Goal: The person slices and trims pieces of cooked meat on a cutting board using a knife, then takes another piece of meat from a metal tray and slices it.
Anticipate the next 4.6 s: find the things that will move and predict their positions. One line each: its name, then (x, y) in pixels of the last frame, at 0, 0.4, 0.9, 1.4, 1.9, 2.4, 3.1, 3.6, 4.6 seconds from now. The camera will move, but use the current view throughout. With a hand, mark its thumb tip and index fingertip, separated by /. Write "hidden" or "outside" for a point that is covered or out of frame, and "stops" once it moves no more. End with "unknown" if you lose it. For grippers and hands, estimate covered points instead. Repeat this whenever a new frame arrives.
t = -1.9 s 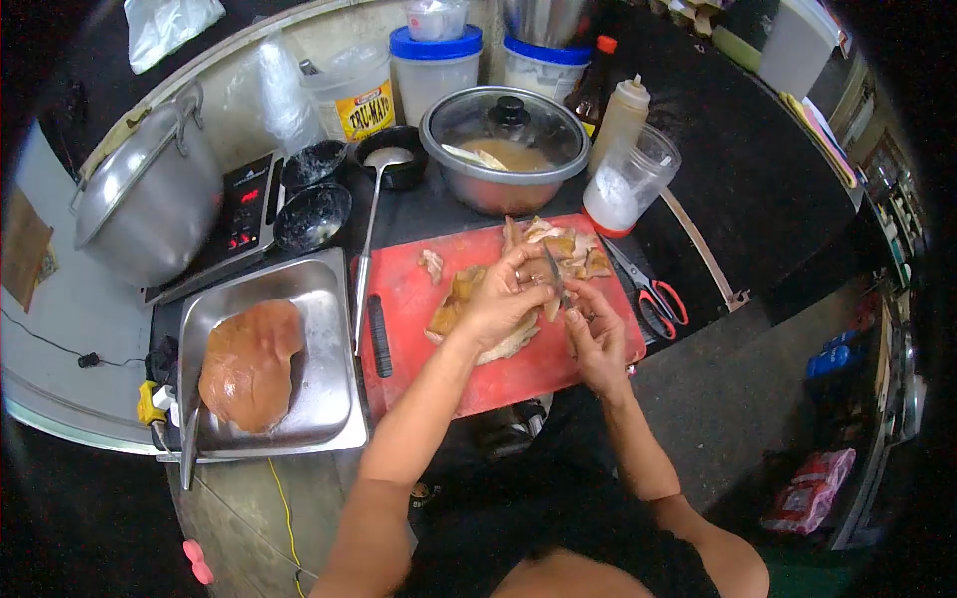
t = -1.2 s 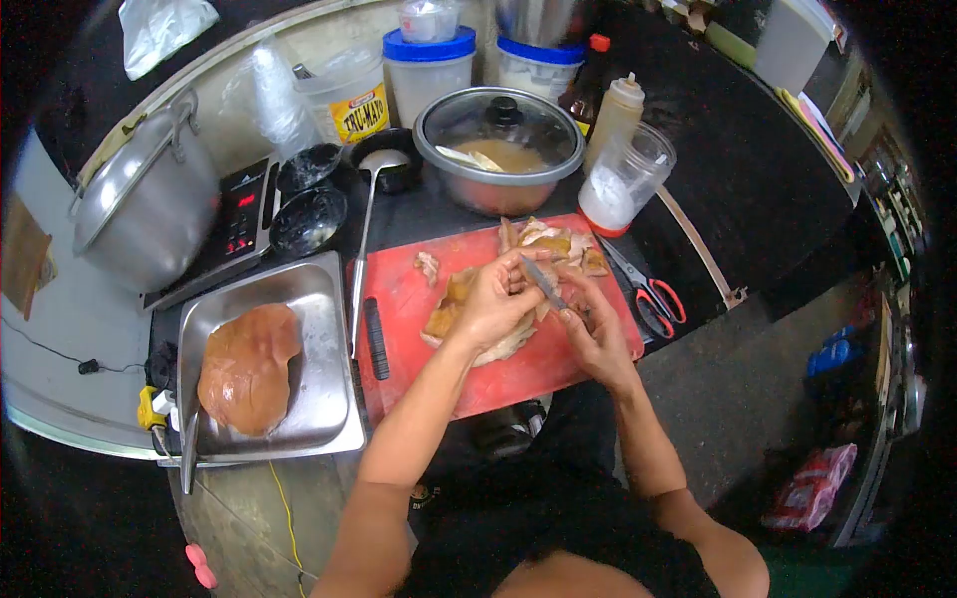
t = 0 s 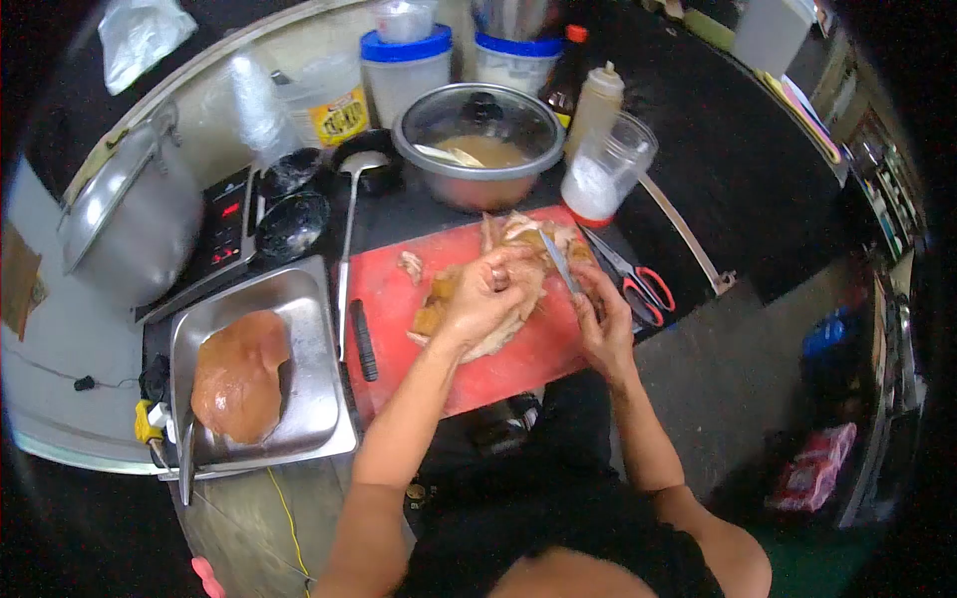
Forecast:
small black-handled knife: (573, 290) (634, 330) (640, 348) (633, 348) (644, 401) (627, 336) (561, 300) (562, 301) (559, 315)
left hand: (527, 292)/(534, 255) (526, 279)/(527, 240) (521, 280)/(523, 238) (521, 281)/(523, 243) (522, 272)/(517, 233) (537, 288)/(536, 242) (535, 299)/(539, 249) (539, 300)/(544, 265) (529, 296)/(541, 263)
right hand: (575, 296)/(575, 266) (631, 341)/(636, 318) (639, 354)/(642, 339) (633, 346)/(638, 338) (645, 401)/(650, 394) (624, 345)/(620, 312) (568, 307)/(557, 263) (560, 308)/(553, 270) (566, 325)/(552, 287)

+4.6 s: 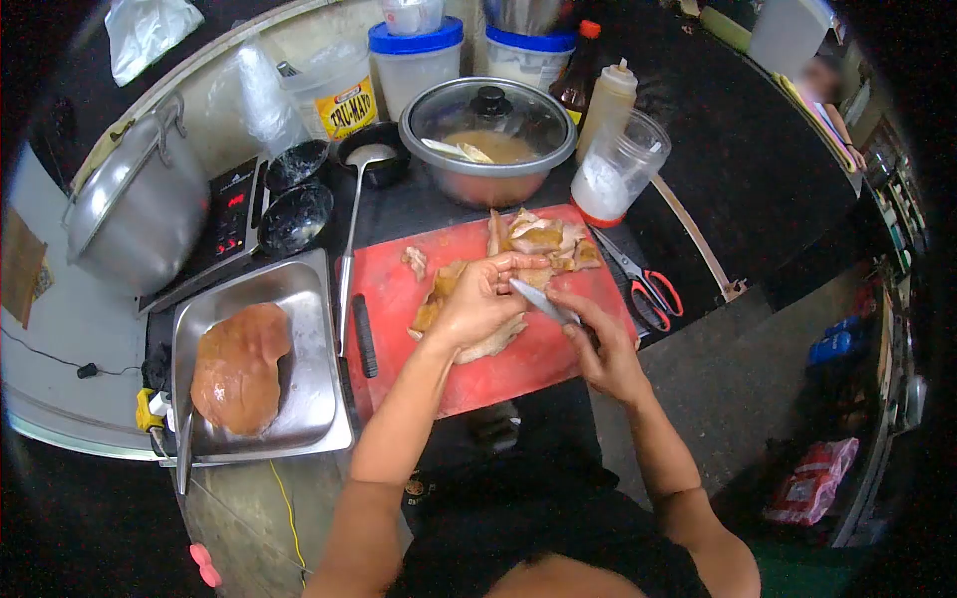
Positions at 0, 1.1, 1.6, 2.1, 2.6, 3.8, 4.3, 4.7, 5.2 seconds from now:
small black-handled knife: (562, 318) (562, 315) (578, 303) (563, 306) (559, 305) (562, 316) (572, 303) (557, 310) (557, 304)
thin piece of cooked meat: (534, 280) (537, 280) (534, 284) (527, 283) (531, 288) (535, 280) (523, 277) (507, 267) (512, 272)
left hand: (533, 298)/(547, 264) (538, 300)/(548, 263) (534, 300)/(542, 267) (537, 309)/(547, 262) (532, 288)/(545, 262) (534, 278)/(545, 254) (533, 284)/(533, 244) (524, 274)/(516, 253) (531, 273)/(538, 245)
right hand: (570, 329)/(557, 289) (564, 324)/(553, 287) (579, 318)/(571, 283) (566, 315)/(549, 277) (563, 316)/(552, 281) (567, 326)/(559, 277) (578, 313)/(567, 276) (561, 324)/(561, 277) (561, 315)/(558, 264)

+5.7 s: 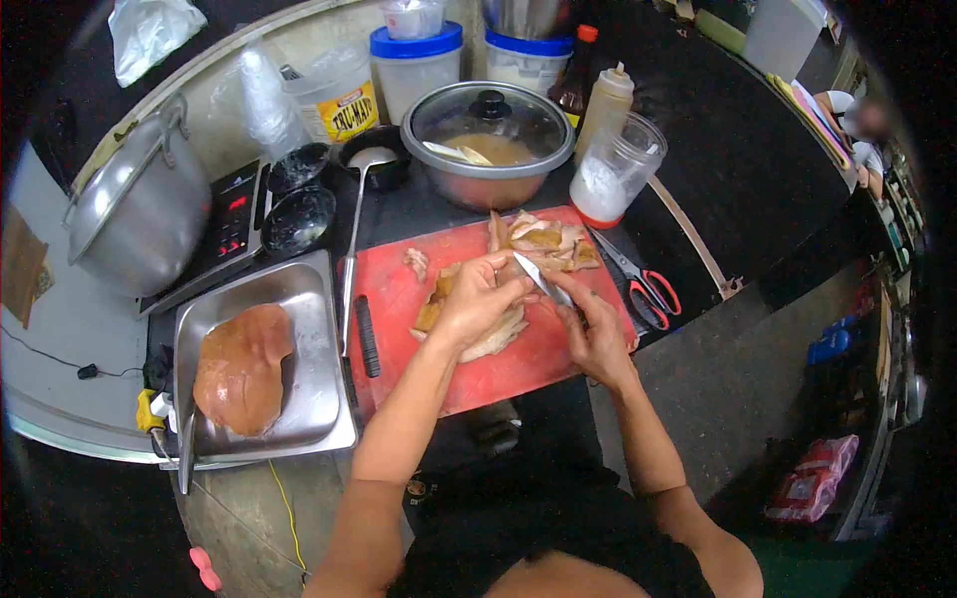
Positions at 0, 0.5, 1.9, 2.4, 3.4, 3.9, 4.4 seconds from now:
small black-handled knife: (559, 298) (579, 313) (564, 308) (572, 301) (563, 308) stops
thin piece of cooked meat: (514, 275) (530, 271) (518, 261) (525, 262) (539, 275) stops
left hand: (533, 278)/(540, 259) (527, 274)/(537, 259) (527, 273)/(530, 260) (533, 280)/(531, 229) (538, 288)/(541, 247) (541, 291)/(542, 248) (537, 293)/(544, 257)
right hand: (561, 308)/(551, 269) (574, 310)/(569, 270) (564, 309)/(553, 276) (573, 311)/(570, 272) (568, 316)/(567, 268) (572, 317)/(574, 269) (569, 322)/(564, 273)

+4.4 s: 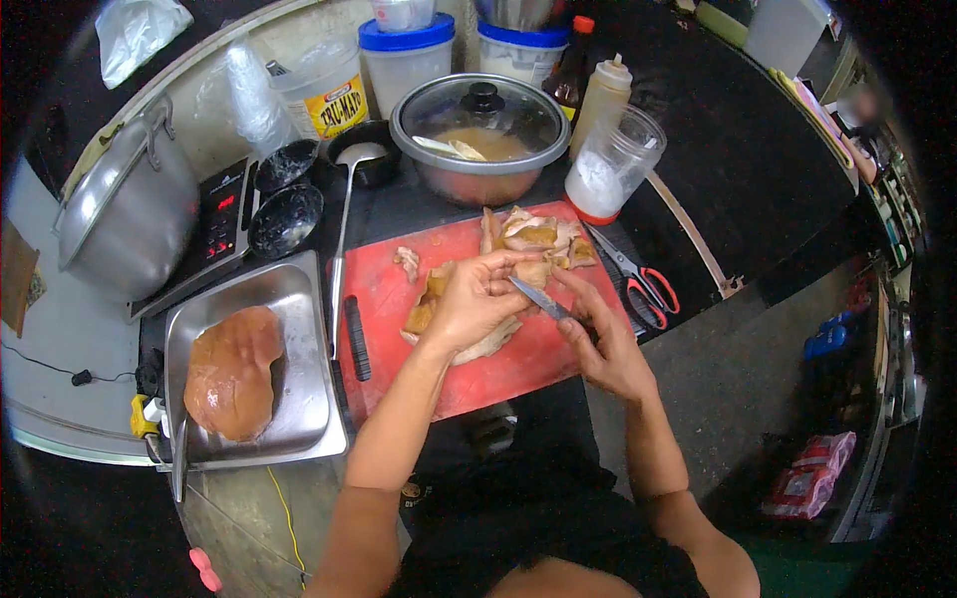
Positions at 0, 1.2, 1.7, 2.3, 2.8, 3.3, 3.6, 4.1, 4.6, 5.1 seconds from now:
small black-handled knife: (559, 312) (566, 310) (577, 303) (556, 309) (582, 298) (551, 307) (577, 302) (553, 310) (584, 294) (559, 307)
thin piece of cooked meat: (532, 275) (516, 295) (526, 291) (517, 295) (528, 289) (518, 287) (528, 283) stops
left hand: (531, 295)/(538, 257) (536, 310)/(545, 286) (535, 307)/(547, 277) (531, 312)/(550, 277) (531, 307)/(544, 270) (529, 308)/(542, 269) (533, 302)/(545, 261) (537, 298)/(545, 253) (539, 297)/(546, 260) (540, 298)/(549, 263)
right hand: (565, 325)/(560, 274) (570, 320)/(553, 287) (579, 314)/(564, 276) (565, 320)/(549, 284) (584, 310)/(580, 275) (556, 320)/(549, 282) (579, 312)/(575, 279) (560, 323)/(559, 279) (583, 306)/(580, 274) (560, 317)/(554, 281)

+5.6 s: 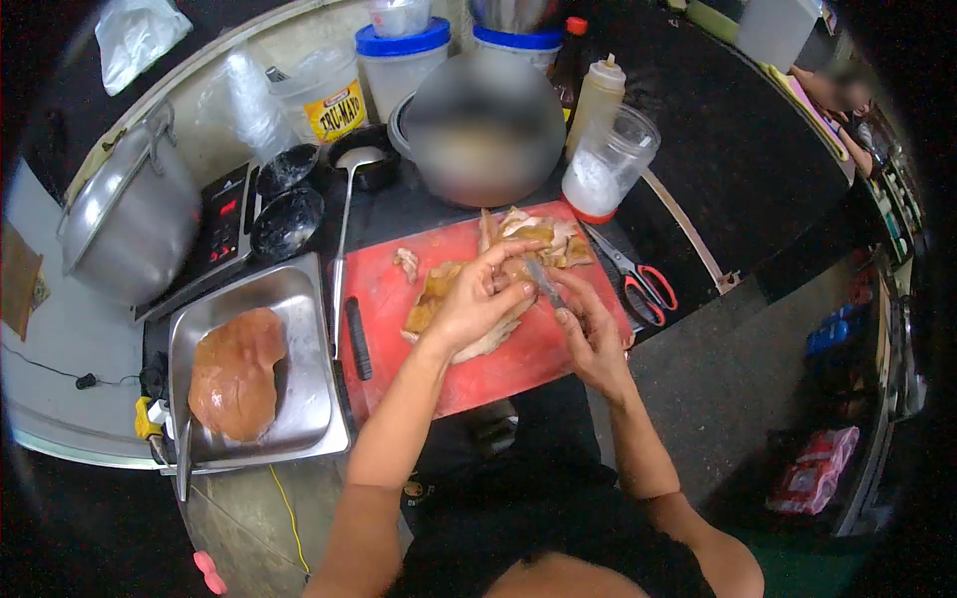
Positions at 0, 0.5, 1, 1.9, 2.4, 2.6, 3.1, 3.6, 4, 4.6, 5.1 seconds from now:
left hand: (532, 290)/(537, 245) (530, 283)/(539, 247) (530, 292)/(532, 246) (513, 266)/(521, 238) (527, 278)/(526, 242) (527, 283)/(527, 255) (525, 278)/(523, 255) (529, 279)/(525, 256) (523, 275)/(519, 261) stops
right hand: (560, 312)/(554, 275) (551, 314)/(545, 270) (555, 314)/(549, 273) (547, 319)/(543, 280) (552, 310)/(550, 269) (555, 307)/(546, 272) (560, 306)/(559, 263) (550, 299)/(547, 257) (564, 294)/(562, 261) (548, 305)/(547, 262) (571, 294)/(566, 259)

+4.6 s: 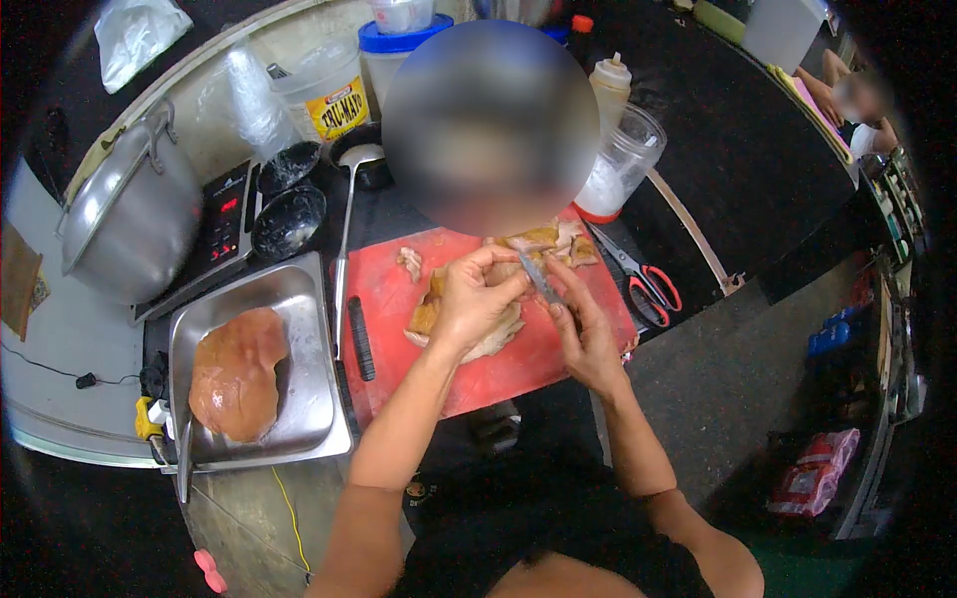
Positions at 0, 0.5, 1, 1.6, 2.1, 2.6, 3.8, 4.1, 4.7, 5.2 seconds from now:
small black-handled knife: (550, 296) (572, 287) (551, 295) (556, 295) (593, 284) (666, 360) (636, 356) (632, 372) (678, 377) (579, 274)
thin piece of cooked meat: (510, 272) (518, 273) (512, 273) (512, 271) (520, 272) (514, 264) (515, 261) (516, 261) (510, 250) (503, 258)
left hand: (528, 274)/(526, 263) (526, 275)/(529, 263) (524, 273)/(528, 260) (521, 267)/(525, 257) (526, 272)/(527, 259) (519, 263)/(520, 253) (517, 263)/(522, 253) (515, 262)/(521, 251) (509, 266)/(508, 228) (509, 260)/(506, 249)
right hand: (553, 306)/(553, 262) (577, 295)/(572, 259) (554, 305)/(549, 268) (559, 308)/(558, 268) (597, 294)/(597, 261) (655, 356)/(657, 354) (643, 342)/(626, 361) (636, 363)/(627, 379) (679, 368)/(674, 351) (580, 279)/(567, 251)

